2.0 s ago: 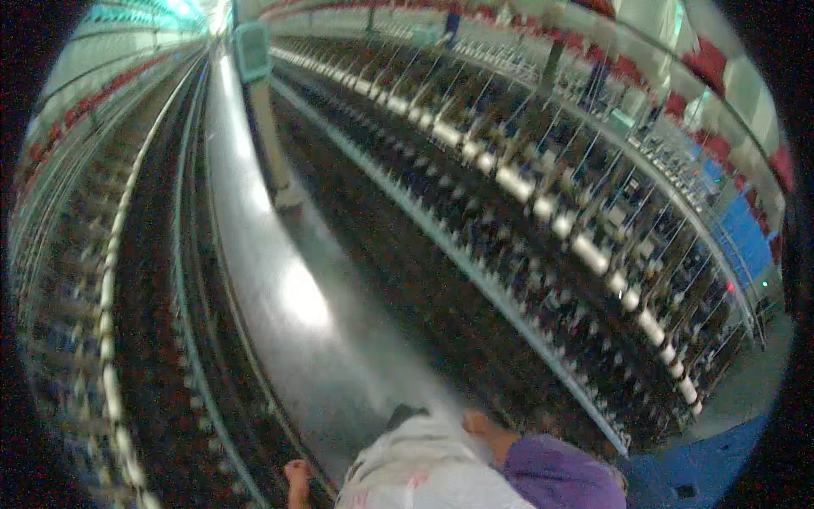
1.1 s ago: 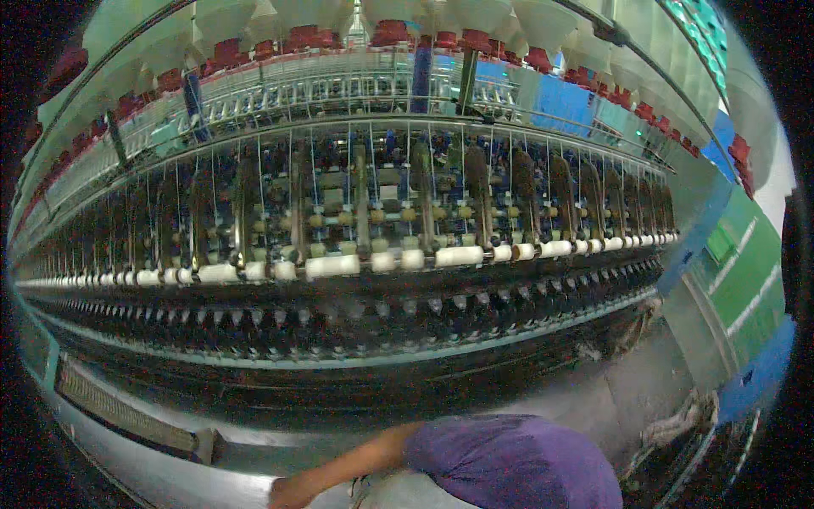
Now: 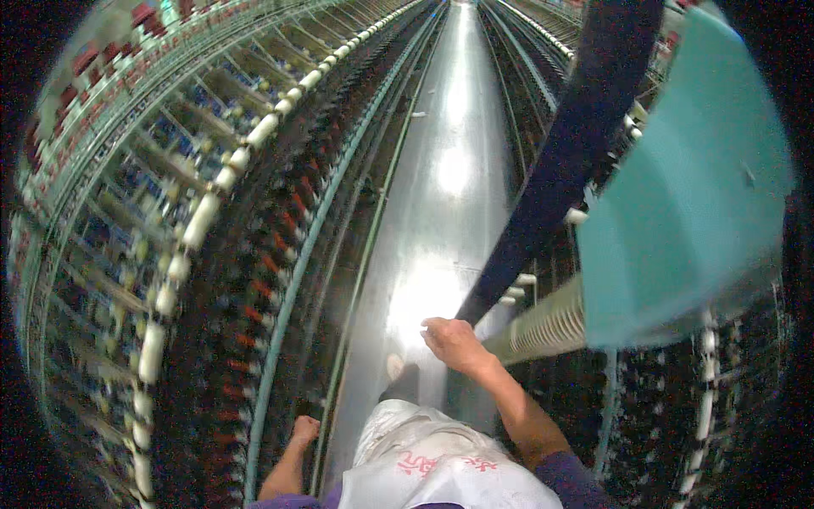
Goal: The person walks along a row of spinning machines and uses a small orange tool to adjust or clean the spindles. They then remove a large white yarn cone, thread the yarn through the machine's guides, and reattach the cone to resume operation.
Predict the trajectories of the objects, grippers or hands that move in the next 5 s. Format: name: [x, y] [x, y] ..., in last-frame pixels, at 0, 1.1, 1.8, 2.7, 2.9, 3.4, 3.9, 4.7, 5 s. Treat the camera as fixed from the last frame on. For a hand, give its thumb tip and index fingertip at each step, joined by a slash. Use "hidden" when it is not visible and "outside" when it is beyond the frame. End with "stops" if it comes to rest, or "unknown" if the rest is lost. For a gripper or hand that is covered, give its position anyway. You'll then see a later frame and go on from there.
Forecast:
left hand: [318, 419]/[317, 423] [379, 225]/[374, 232] [465, 73]/[465, 76] [342, 14]/[337, 8] [346, 12]/[340, 8] [374, 18]/[370, 22] [357, 29]/[356, 32] [370, 24]/[371, 27] [371, 22]/[373, 24]
right hand: [424, 334]/[424, 325] [511, 161]/[514, 163] [517, 172]/[520, 175] [453, 54]/[453, 57] [439, 46]/[439, 47] [396, 28]/[396, 28] [406, 35]/[406, 36] [388, 4]/[384, 1] [360, 5]/[359, 5]

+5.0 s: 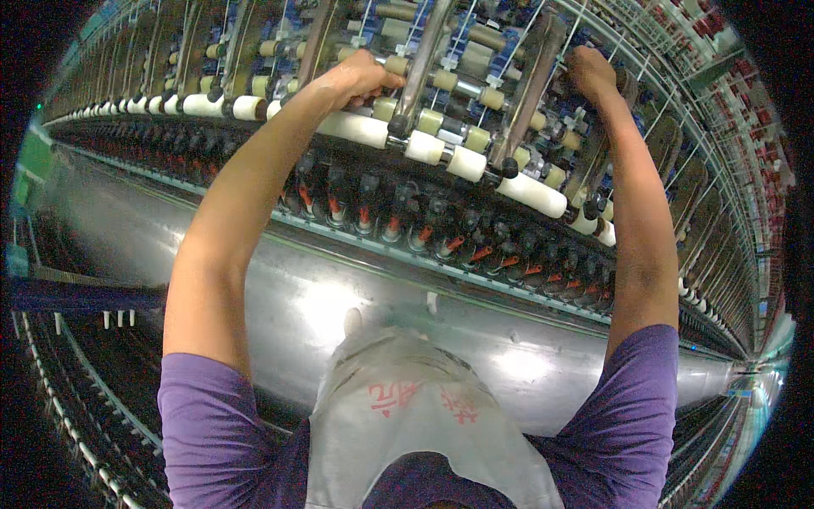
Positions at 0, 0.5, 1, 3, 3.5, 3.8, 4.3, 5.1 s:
orange bobbin with white yarn: [334, 207] [334, 207] [334, 207] [375, 299] [264, 284] [190, 301] [200, 264] [374, 208]
left hand: [399, 81]/[379, 90] [390, 89]/[378, 88] [341, 126]/[339, 135] [375, 243]/[387, 260] [283, 289]/[275, 281] [196, 278]/[197, 288] [202, 240]/[202, 246] [380, 208]/[379, 198]
right hand: [567, 61]/[573, 61] [563, 135]/[563, 135] [554, 155]/[556, 157] [387, 288]/[381, 281] [457, 279]/[452, 271] [380, 268]/[378, 262] [379, 251]/[376, 241] [412, 207]/[405, 198]

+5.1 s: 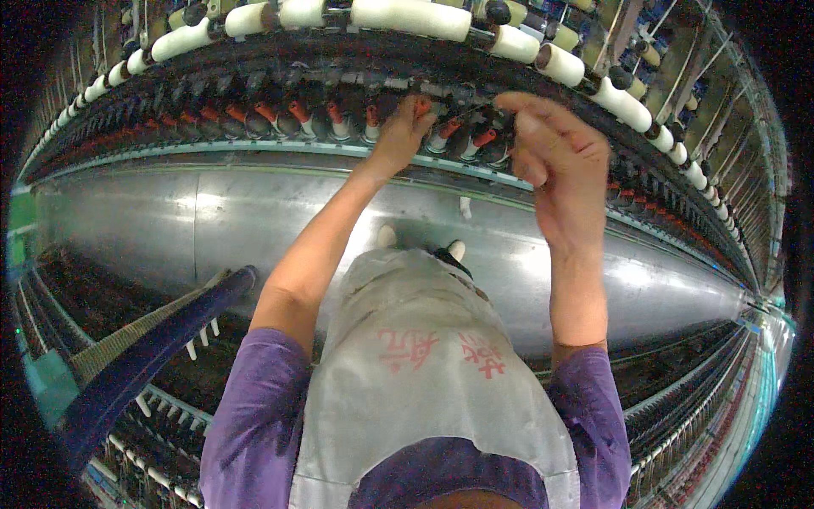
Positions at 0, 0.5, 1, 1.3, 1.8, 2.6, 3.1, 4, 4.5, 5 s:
orange bobbin with white yarn: [544, 160] [544, 160] [544, 160] [544, 160] [544, 160] [544, 160] [562, 168] [546, 240] [528, 220] [526, 221]
white three-section clearer roller: [411, 17] [411, 17] [409, 13] [391, 180] [362, 47] [394, 17] stops
left hand: [424, 116]/[420, 105] [400, 93]/[408, 75] [434, 16]/outside [393, 177]/[441, 149] [359, 59]/[409, 31] [520, 198]/[520, 173] [580, 155]/[576, 141] [557, 188]/[569, 193] [532, 171]/[533, 171] [540, 175]/[533, 174]
right hand: [518, 118]/[502, 106] [520, 15]/[489, 8] [402, 175]/[399, 176] [440, 32]/[447, 26] outside [521, 284]/[532, 267] [574, 313]/[580, 301] [562, 293]/[557, 291] [583, 277]/[584, 280] [537, 281]/[539, 278]

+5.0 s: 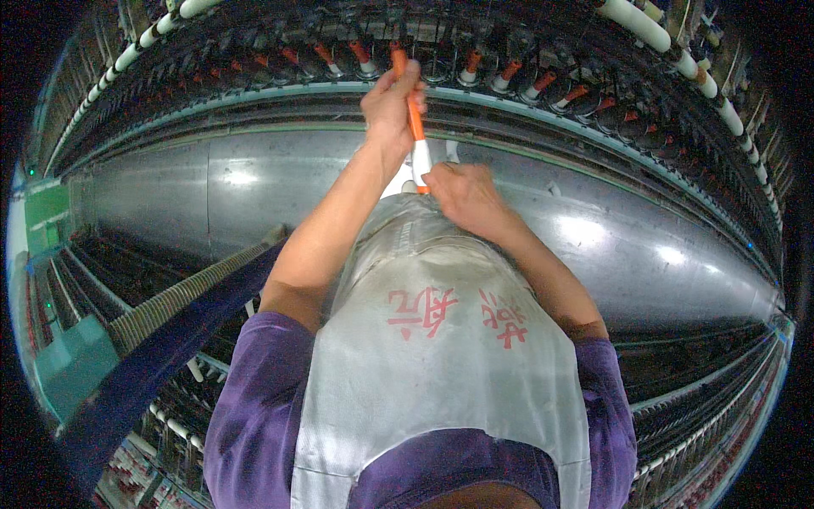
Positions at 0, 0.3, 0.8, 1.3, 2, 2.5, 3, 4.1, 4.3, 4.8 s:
orange bobbin with white yarn: [413, 122] [408, 127] [369, 138] [208, 194] [334, 89] [441, 60] hidden hidden hidden hidden
white three-section clearer roller: outside outside outside outside outside outside outside [369, 19] [374, 1] outside
left hand: [407, 66]/[409, 70] [393, 80]/[406, 85] [386, 143]/[382, 137] [210, 168]/[215, 175] [338, 90]/[344, 83] [450, 61]/[448, 44] [431, 39]/[423, 19] [385, 45]/[419, 22] [375, 17]/outside outside
right hand: [430, 191]/[440, 189] [486, 151]/[488, 154] [541, 100]/[533, 92] [431, 109]/[434, 110] [474, 78]/[459, 74] unknown

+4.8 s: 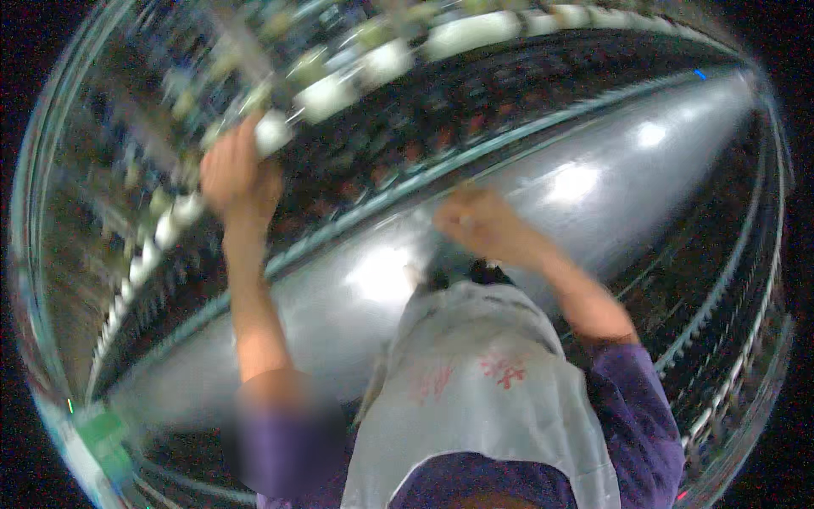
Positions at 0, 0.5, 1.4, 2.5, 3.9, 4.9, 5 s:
orange bobbin with white yarn: hidden hidden hidden [696, 62] [696, 62] [687, 99] [686, 99]
left hand: [246, 149]/[246, 112] [467, 202]/[473, 197] [715, 139]/[715, 138] unknown
right hand: [461, 237]/[467, 231] [613, 263]/[613, 260] [661, 274]/[659, 276] [712, 153]/[711, 153] [720, 52]/[719, 49] [693, 16]/[696, 20] [697, 17]/[700, 21]

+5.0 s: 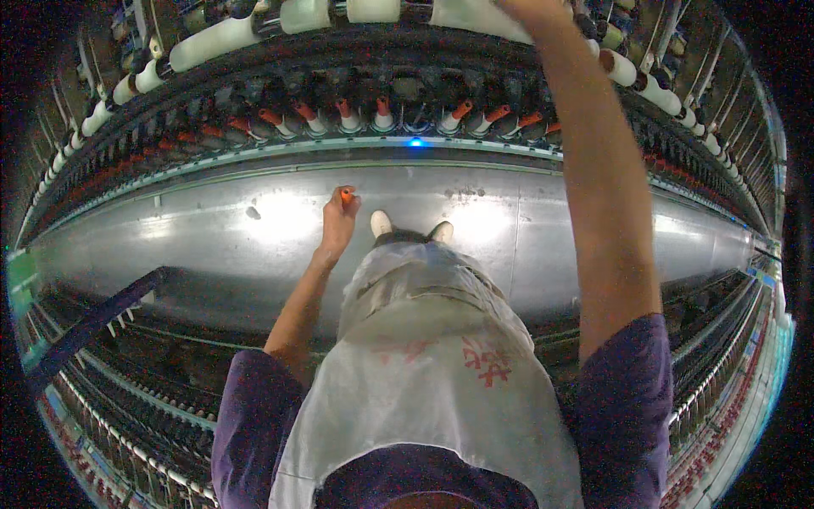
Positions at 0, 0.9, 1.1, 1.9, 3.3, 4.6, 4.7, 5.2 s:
orange bobbin with white yarn: [346, 199] [345, 214] [346, 211] [369, 175] [371, 162] [377, 158] [373, 158] [363, 207]
left hand: [354, 202]/[351, 193] [356, 211]/[349, 204] [358, 208]/[350, 203] [383, 173]/[378, 165] [396, 151]/[408, 131] [395, 149]/[407, 126] [390, 152]/[404, 127] [367, 173]/[369, 163]
right hand: outside [420, 141]/[420, 142] [413, 142]/[417, 144] [412, 140]/[416, 139] [410, 146]/[413, 142] [406, 140]/[408, 148] [407, 140]/[408, 148] [400, 166]/[413, 157]

